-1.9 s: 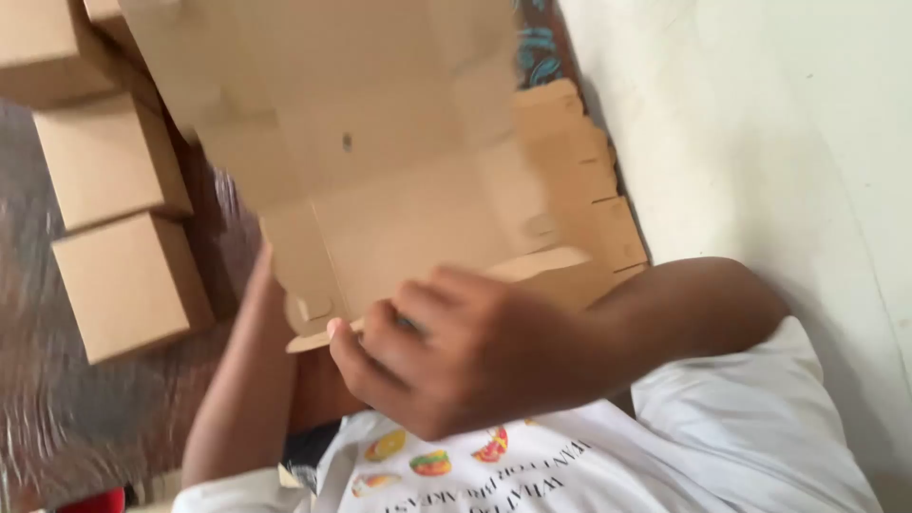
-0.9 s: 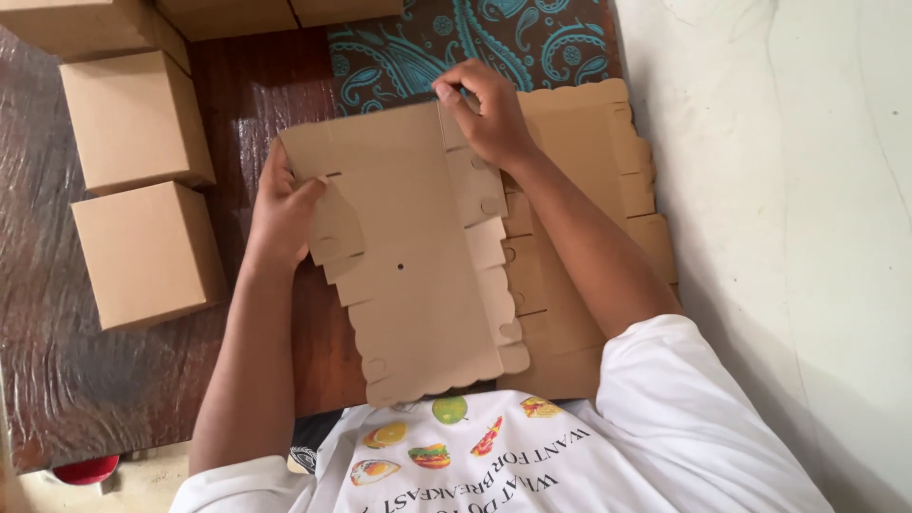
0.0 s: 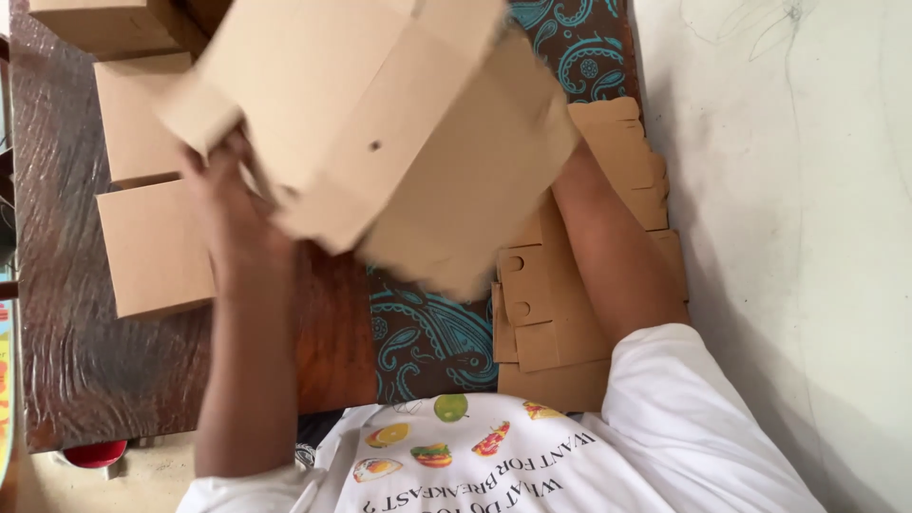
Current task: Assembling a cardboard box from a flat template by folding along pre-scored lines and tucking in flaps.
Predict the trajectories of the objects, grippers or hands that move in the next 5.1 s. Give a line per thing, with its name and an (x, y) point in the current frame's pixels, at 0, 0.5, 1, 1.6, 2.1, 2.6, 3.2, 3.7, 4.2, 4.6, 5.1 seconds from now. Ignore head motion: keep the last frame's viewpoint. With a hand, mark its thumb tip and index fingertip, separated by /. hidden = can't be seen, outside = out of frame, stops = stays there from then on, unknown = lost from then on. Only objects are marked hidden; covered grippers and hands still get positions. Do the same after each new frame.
flat brown cardboard box template: (392, 143) (433, 159) (446, 163) (411, 181) (412, 200) (420, 203) stops
left hand: (250, 143)/(201, 109) (308, 251)/(272, 219) (356, 180)/(331, 119) (318, 236)/(317, 239) (365, 228)/(352, 221) (413, 143)/(401, 97) (412, 136)/(402, 95) (412, 138)/(402, 98) (411, 134)/(366, 72) (376, 119)/(345, 69) (376, 121)/(366, 95)
right hand: (531, 29)/(496, 15) (561, 118)/(519, 109) (567, 57)/(506, 59) (543, 32)/(482, 55) (456, 100)/(450, 72) (449, 111)/(453, 73) (423, 134)/(414, 97) (425, 130)/(420, 93) (450, 116)/(450, 58) (454, 117)/(445, 52) (446, 126)/(436, 89)

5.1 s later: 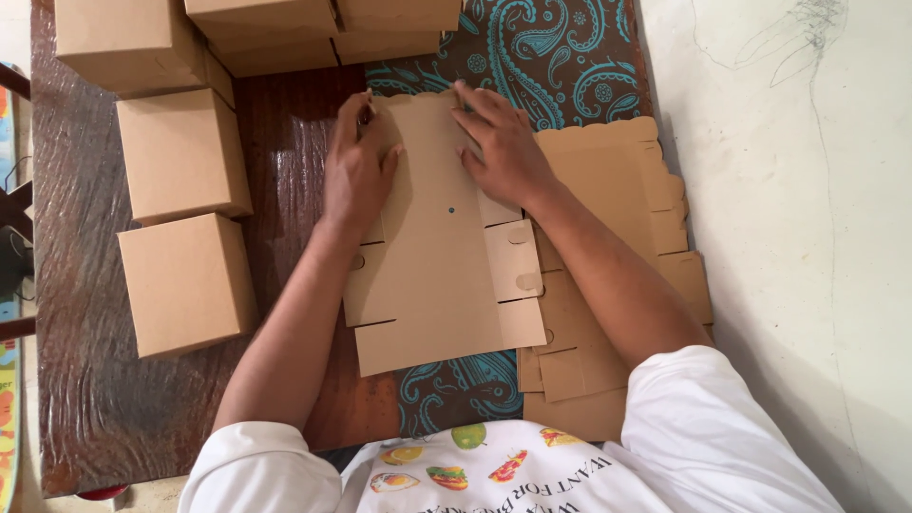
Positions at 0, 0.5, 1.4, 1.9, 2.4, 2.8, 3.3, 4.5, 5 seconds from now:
left hand: (393, 147)/(384, 121) (384, 145)/(388, 110) (429, 134)/(389, 107) (434, 134)/(417, 90) (430, 171)/(421, 127) (439, 186)/(428, 138) (394, 165)/(391, 148) (399, 176)/(393, 139) (429, 199)/(402, 150)
right hand: (463, 149)/(452, 114) (461, 145)/(449, 94) (477, 135)/(475, 100) (470, 130)/(478, 67) (468, 150)/(455, 139) (459, 152)/(427, 124) (477, 145)/(463, 122) (467, 139)/(465, 105) (479, 131)/(480, 72)

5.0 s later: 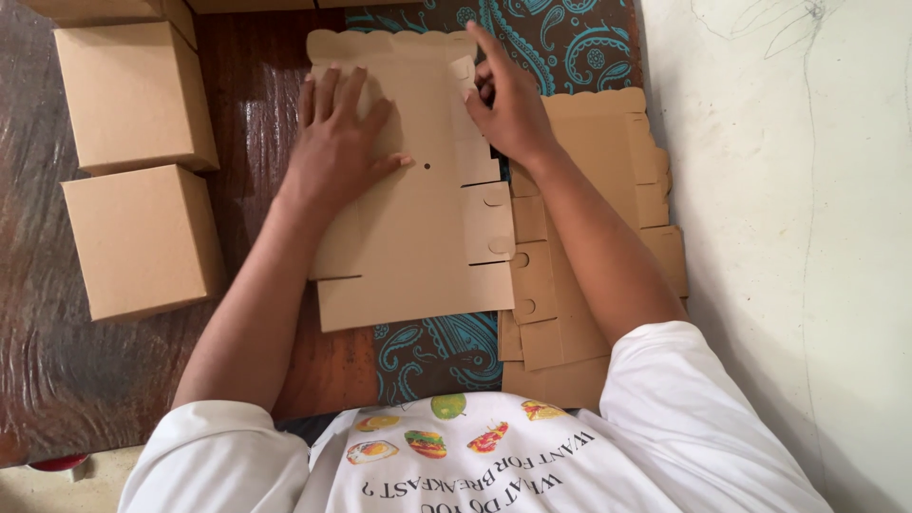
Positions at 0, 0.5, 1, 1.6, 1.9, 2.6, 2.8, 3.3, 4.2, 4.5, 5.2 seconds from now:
flat brown cardboard box template: (412, 182) (420, 157) (419, 176) (420, 182) (413, 185) (412, 184) (414, 183) (417, 180) (429, 153) stops
left hand: (414, 160)/(386, 106) (477, 236)/(461, 169) (470, 201)/(446, 186) (476, 229)/(449, 222) (474, 231)/(449, 230) (479, 220)/(450, 235) (479, 225)/(450, 243) (484, 219)/(457, 181) (471, 137)/(437, 50) (440, 245)/(439, 179) (417, 292)/(416, 223)
right hand: (468, 90)/(472, 24) (500, 80)/(503, 79) (446, 124)/(432, 115) (379, 160)/(367, 126) (383, 149)/(364, 124) (379, 147)/(373, 114) (383, 145)/(376, 112) (434, 136)/(433, 110) (536, 97)/(528, 61) (531, 101)/(536, 56) (451, 285)/(433, 239)

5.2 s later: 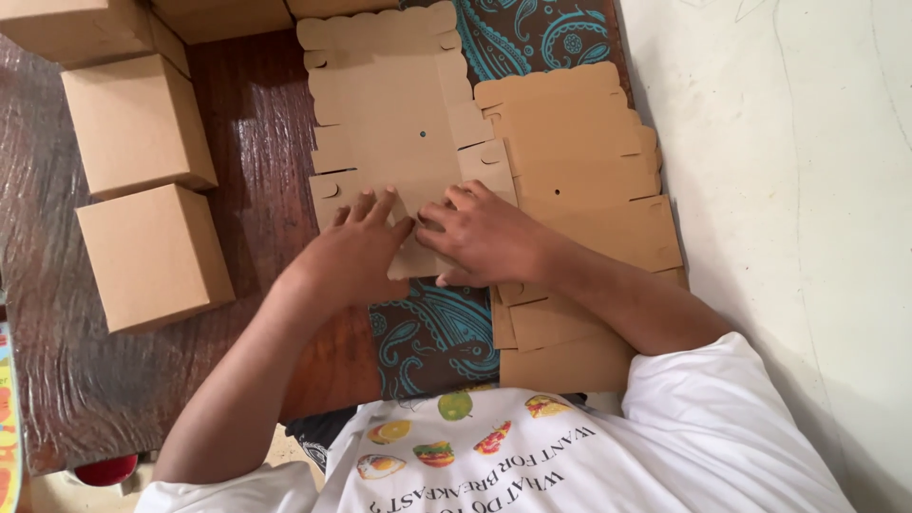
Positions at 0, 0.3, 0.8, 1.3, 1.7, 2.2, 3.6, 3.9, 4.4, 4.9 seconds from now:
flat brown cardboard box template: (408, 151) (405, 140) (398, 135) (398, 137) (397, 135) (397, 134) (395, 163) (397, 156) stops
left hand: (411, 288)/(407, 221) (381, 243)/(384, 235) (382, 235)/(381, 196) (390, 242)/(384, 195) (378, 242)/(380, 197) (358, 242)/(375, 192) (356, 186)/(343, 145) (404, 228)/(395, 169) (387, 236)/(386, 177) (372, 240)/(368, 172)
right hand: (443, 279)/(422, 235) (448, 236)/(454, 229) (419, 225)/(437, 177) (407, 237)/(421, 187) (440, 224)/(424, 180) (473, 213)/(434, 172) (433, 177)/(434, 152) (398, 228)/(416, 187) (429, 224)/(421, 176) (480, 209)/(463, 133)

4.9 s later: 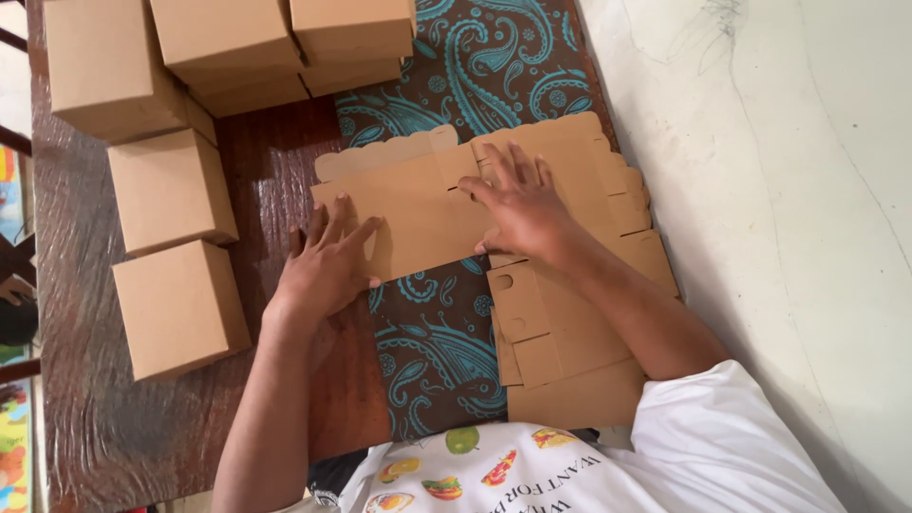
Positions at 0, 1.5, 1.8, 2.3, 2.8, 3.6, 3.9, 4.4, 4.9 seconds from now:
flat brown cardboard box template: (408, 208) (414, 226) (420, 252) (423, 256) (423, 246) stops
left hand: (380, 284)/(376, 223) (377, 274)/(395, 280) (417, 362)/(429, 306) (423, 389)/(420, 362) (439, 229)/(435, 186) (433, 179)/(418, 134) (432, 180)/(417, 135) (374, 156)/(313, 113) (370, 163)/(335, 105)
right hand: (481, 252)/(462, 184) (511, 140)/(510, 105) (509, 142)/(506, 110) (479, 157)/(474, 127) (446, 131)/(446, 102) (440, 144)/(421, 133) (439, 149)/(422, 136) (430, 155)/(428, 92) (433, 154)/(432, 91)

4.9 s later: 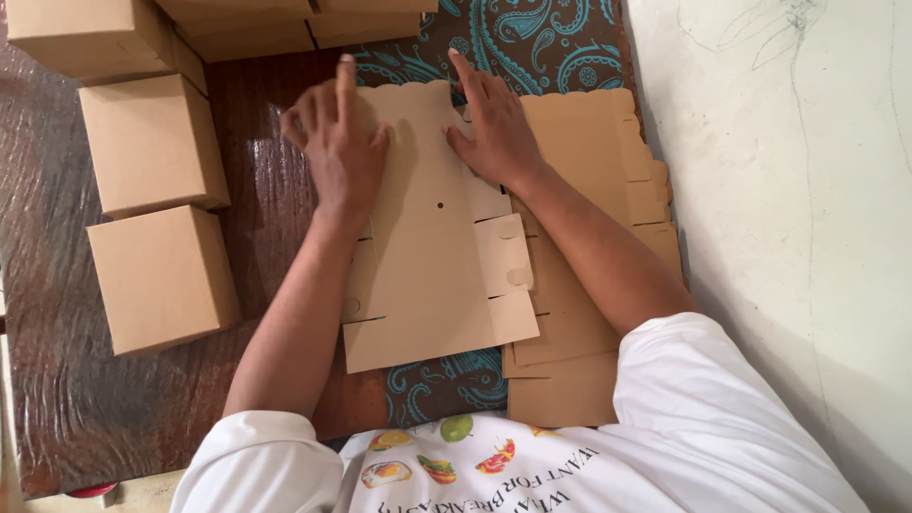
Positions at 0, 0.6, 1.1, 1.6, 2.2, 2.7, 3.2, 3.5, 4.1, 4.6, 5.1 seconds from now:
flat brown cardboard box template: (428, 225) (429, 226) (429, 227) (429, 225) (424, 200) (422, 197) (412, 199) (406, 195) stops
left hand: (378, 129)/(346, 61) (413, 144)/(376, 92) (421, 148)/(384, 83) (368, 131)/(343, 123) (350, 105)/(329, 102) (379, 133)/(385, 124) (370, 135)/(361, 136) (360, 131)/(355, 132) (362, 170)/(356, 141) (327, 176)/(300, 155) (363, 191)/(371, 183)
right hand: (448, 126)/(455, 53) (446, 132)/(439, 104) (440, 136)/(431, 85) (460, 117)/(473, 105) (469, 92)/(485, 76) (455, 127)/(441, 109) (450, 116)/(453, 113) (437, 126)/(428, 109) (433, 143)/(432, 119) (465, 143)/(467, 104) (441, 169)/(431, 166)

